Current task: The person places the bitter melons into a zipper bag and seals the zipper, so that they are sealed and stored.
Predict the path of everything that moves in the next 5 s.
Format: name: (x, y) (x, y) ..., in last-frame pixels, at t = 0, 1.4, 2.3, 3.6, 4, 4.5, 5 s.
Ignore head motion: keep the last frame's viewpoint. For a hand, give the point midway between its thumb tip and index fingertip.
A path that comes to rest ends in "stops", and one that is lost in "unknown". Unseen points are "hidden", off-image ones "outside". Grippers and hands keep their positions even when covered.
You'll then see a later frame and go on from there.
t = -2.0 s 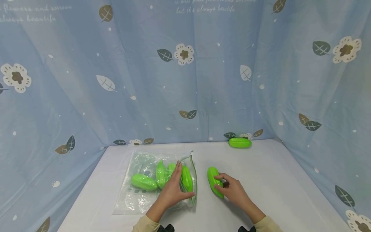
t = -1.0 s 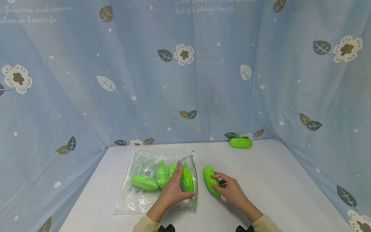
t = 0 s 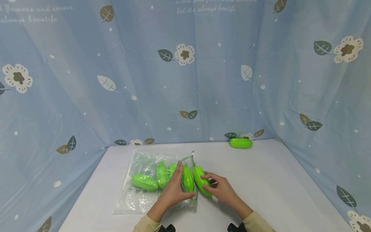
green toy bitter melon: (201, 180) (193, 181) (189, 180) (185, 181) stops
right hand: (199, 184) (193, 182) (188, 182) (185, 186) (185, 187) (186, 185) (191, 182)

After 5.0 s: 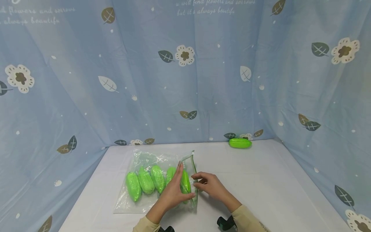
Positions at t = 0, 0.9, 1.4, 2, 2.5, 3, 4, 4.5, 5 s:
right hand: (191, 182) (205, 177) (214, 173) (226, 166) (233, 160) (238, 154) (243, 145) (240, 146) (241, 147)

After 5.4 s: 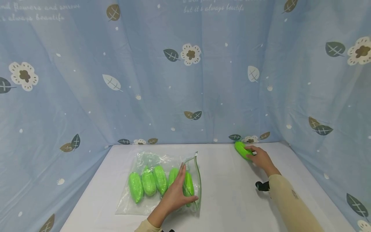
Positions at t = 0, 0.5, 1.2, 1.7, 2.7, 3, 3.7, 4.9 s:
green toy bitter melon: (243, 151) (242, 156) (239, 166) (236, 171) (231, 182) (231, 182) (228, 185) (226, 184)
right hand: (245, 153) (242, 158) (239, 169) (236, 175) (230, 184) (228, 183) (225, 185) (223, 184)

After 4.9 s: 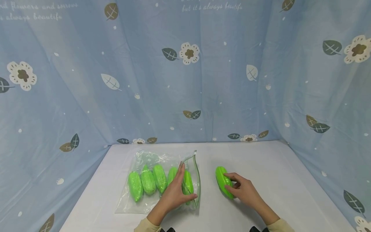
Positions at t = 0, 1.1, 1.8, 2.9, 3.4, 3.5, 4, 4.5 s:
green toy bitter melon: (225, 182) (213, 182) (204, 182) (196, 182) (193, 182) (193, 181) (191, 181) (189, 182)
right hand: (222, 182) (210, 184) (201, 184) (194, 182) (191, 182) stops

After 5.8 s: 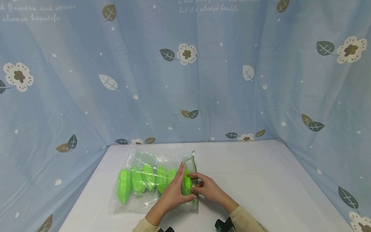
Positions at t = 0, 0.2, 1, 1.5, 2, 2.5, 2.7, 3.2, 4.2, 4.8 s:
left hand: (188, 180) (190, 181) (190, 178) (188, 177) (185, 169) (181, 156) (182, 156) (189, 154) stops
right hand: (187, 184) (188, 183) (198, 178) (199, 170) (198, 162) (195, 157) (194, 156) (193, 157) (192, 157) (191, 160)

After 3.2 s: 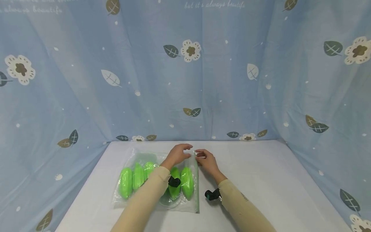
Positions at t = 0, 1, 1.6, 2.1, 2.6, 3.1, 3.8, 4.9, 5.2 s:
right hand: (194, 156) (193, 156) (192, 159) (193, 166) (192, 167) (193, 169) (192, 182) (196, 207) (197, 213)

